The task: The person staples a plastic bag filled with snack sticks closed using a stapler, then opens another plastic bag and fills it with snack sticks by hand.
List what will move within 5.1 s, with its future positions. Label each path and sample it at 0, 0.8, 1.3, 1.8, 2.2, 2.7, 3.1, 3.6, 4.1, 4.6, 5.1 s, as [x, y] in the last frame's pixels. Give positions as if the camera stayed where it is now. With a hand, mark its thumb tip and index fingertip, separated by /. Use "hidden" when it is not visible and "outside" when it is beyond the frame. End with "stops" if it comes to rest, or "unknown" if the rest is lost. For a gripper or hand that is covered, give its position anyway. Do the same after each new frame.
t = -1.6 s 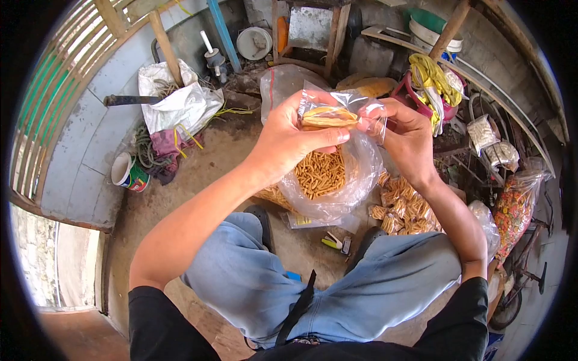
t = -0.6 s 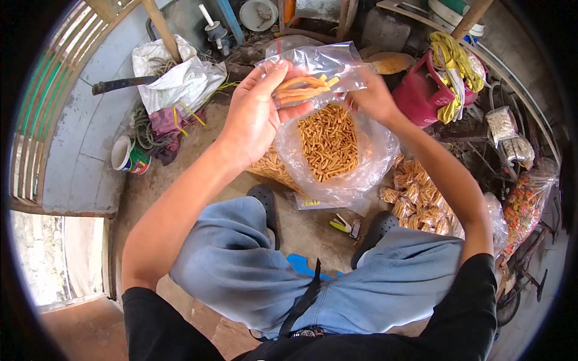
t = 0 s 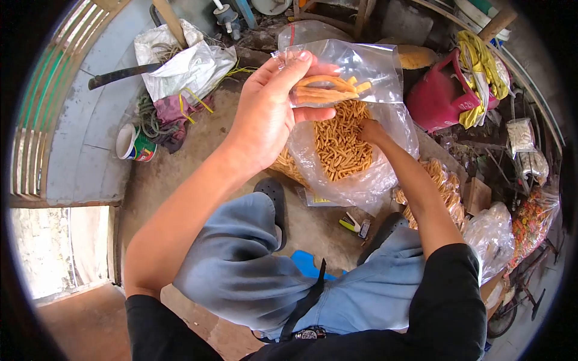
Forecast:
small clear plastic bag of snack sticks: [339, 81] [339, 85] [335, 90] [323, 89] [325, 91] [344, 90] [384, 111] [359, 110] [333, 92] stops
small bunch of yellow snack sticks: hidden hidden hidden hidden hidden [456, 74] [424, 116] hidden hidden hidden hidden
left hand: [302, 56]/[318, 60] [301, 59]/[318, 63] [298, 63]/[320, 67] [283, 62]/[307, 68] [289, 64]/[309, 69] [297, 61]/[321, 67] [342, 80]/[361, 73] [353, 114]/[357, 75] [289, 69]/[304, 68] [290, 68]/[307, 68] [285, 69]/[303, 68]
right hand: [360, 135]/[362, 127] [361, 125]/[362, 124] [355, 147]/[354, 135] [358, 146]/[359, 142] [356, 143]/[360, 144] [489, 109]/[487, 90] [460, 145]/[467, 126] [427, 127]/[412, 104] [364, 148]/[362, 145] [363, 153]/[361, 152] [356, 159]/[359, 158]

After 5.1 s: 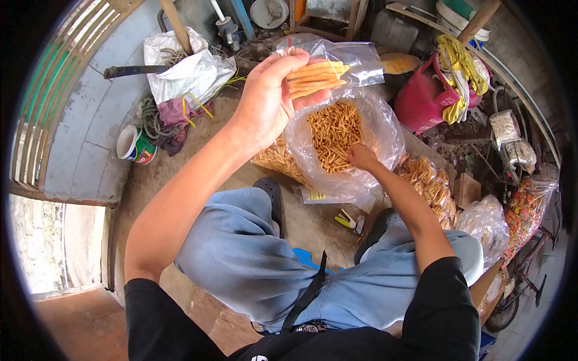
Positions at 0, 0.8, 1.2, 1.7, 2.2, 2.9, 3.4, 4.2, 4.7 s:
small clear plastic bag of snack sticks: [330, 72] [337, 77] [349, 87] [362, 94] [369, 99] [371, 101] [375, 106] [333, 76] [329, 79]
pair of yellow snack sticks: hidden [420, 65] [421, 89] [382, 83] [380, 84] [378, 84] [363, 87] hidden hidden
left hand: [296, 55]/[309, 57] [302, 51]/[318, 58] [312, 56]/[331, 65] [359, 96]/[359, 74] [365, 108]/[356, 69] [366, 107]/[356, 68] [371, 114]/[364, 74] [302, 53]/[322, 59] [294, 53]/[308, 57]
right hand: [349, 156]/[352, 156] [443, 86]/[435, 74] [450, 112]/[446, 92] [415, 103]/[414, 90] [409, 99]/[401, 80] [422, 94]/[418, 76] [412, 104]/[399, 95] [352, 157]/[354, 157] [359, 126]/[357, 125]

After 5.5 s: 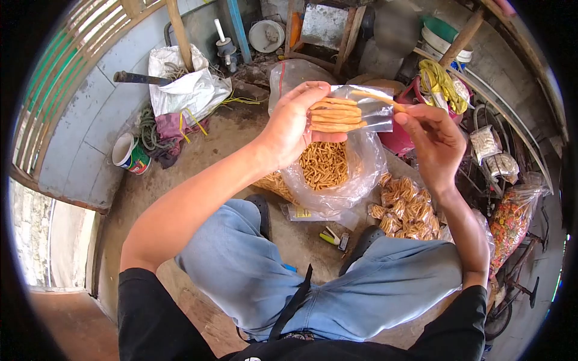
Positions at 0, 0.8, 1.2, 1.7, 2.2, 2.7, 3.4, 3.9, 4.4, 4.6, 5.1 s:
small clear plastic bag of snack sticks: [346, 112] [342, 108] [325, 93] [318, 94] [319, 99] [321, 96] [343, 106] [358, 125] [362, 125] [364, 130] [367, 130]
pair of yellow snack sticks: hidden hidden hidden hidden hidden hidden [407, 106] [389, 114] [372, 111] hidden hidden
left hand: [320, 84]/[331, 88] [327, 92]/[336, 87] [304, 77]/[316, 72] [304, 79]/[310, 75] [309, 86]/[312, 82] [309, 81]/[312, 77] [314, 77]/[328, 83] [351, 117]/[352, 98] [356, 122]/[354, 96] [363, 132]/[360, 94] [368, 134]/[362, 93]
right hand: [403, 117]/[409, 106] [392, 97]/[377, 95] [345, 145]/[344, 146] [324, 145]/[331, 141] [327, 139]/[329, 136] [331, 145]/[334, 148] [420, 123]/[419, 104] [404, 133]/[408, 119] [397, 129]/[397, 117] [397, 127]/[404, 91] [393, 126]/[388, 117]

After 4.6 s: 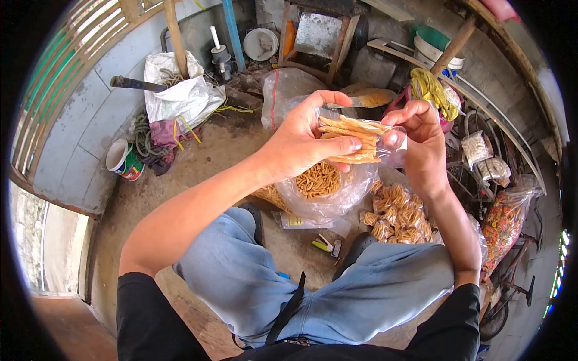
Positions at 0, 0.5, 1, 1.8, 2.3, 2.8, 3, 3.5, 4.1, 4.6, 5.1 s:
small clear plastic bag of snack sticks: [357, 140] [359, 140] [354, 141] [338, 165] [306, 134] [302, 128] [302, 127] [323, 140] [331, 153] [318, 147] [311, 131]
yellow snack stick: hidden hidden hidden hidden hidden hidden hidden [371, 92] [338, 147] hidden hidden
left hand: [356, 142]/[352, 105] [360, 144]/[355, 104] [359, 149]/[352, 109] [338, 189]/[342, 179] [317, 152]/[319, 147] [313, 143]/[316, 142] [313, 143]/[314, 140] [333, 156]/[336, 153] [343, 178]/[340, 171] [335, 161]/[335, 157] [323, 144]/[325, 141]
right hand: [388, 136]/[395, 102] [384, 136]/[380, 126] [376, 134]/[373, 130] [349, 142]/[346, 144] [327, 151]/[324, 151] [325, 160]/[325, 158] [326, 150]/[325, 149] [395, 90]/[387, 83] [356, 140]/[351, 135] [344, 148]/[336, 136] [329, 156]/[328, 156]

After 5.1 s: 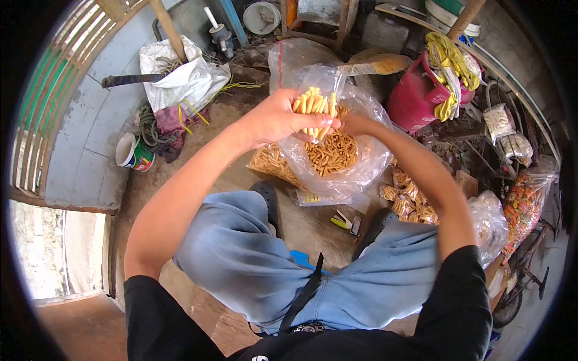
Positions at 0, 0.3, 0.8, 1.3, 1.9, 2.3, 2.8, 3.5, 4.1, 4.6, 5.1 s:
small clear plastic bag of snack sticks: [315, 106] [311, 104] [312, 108] [322, 118] [323, 125] [326, 129] [319, 118] [307, 101] [300, 96] [297, 101] [321, 115]
yellow snack stick: hidden hidden hidden [368, 77] [362, 85] [346, 124] hidden hidden hidden hidden hidden
left hand: [331, 119]/[334, 115] [325, 123]/[325, 119] [326, 127]/[328, 121] [334, 144]/[334, 136] [334, 152]/[336, 140] [339, 155]/[338, 145] [334, 135]/[333, 129] [321, 117]/[321, 110] [316, 104]/[314, 100] [311, 112]/[309, 107] [335, 140]/[336, 123]
right hand: [343, 128]/[342, 129] [336, 135]/[337, 135] [338, 113]/[340, 110] [398, 73]/[388, 68] [395, 74]/[387, 66] [368, 107]/[359, 104] [350, 116]/[346, 108] [342, 75]/[335, 79] [334, 129]/[327, 124] [332, 126]/[330, 126] [386, 41]/[382, 39]

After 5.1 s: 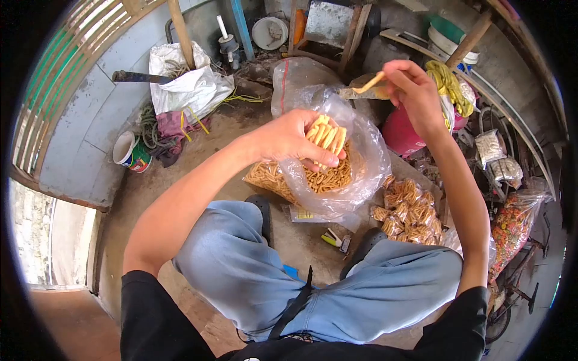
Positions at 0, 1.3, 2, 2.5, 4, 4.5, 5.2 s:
small clear plastic bag of snack sticks: [327, 135] [336, 157] [333, 160] [341, 160] [340, 125] [358, 148] [358, 145]
left hand: [337, 159]/[340, 144] [354, 181]/[349, 168] [352, 172]/[353, 162] [357, 160]/[359, 157] [340, 97]/[346, 106] [354, 112]/[356, 119] [357, 103]/[355, 115]
right hand: [390, 71]/[386, 69] [358, 158]/[354, 144] [362, 160]/[359, 149] [369, 155]/[370, 146] [357, 112]/[352, 111] [370, 122]/[364, 119] [367, 126]/[366, 128]

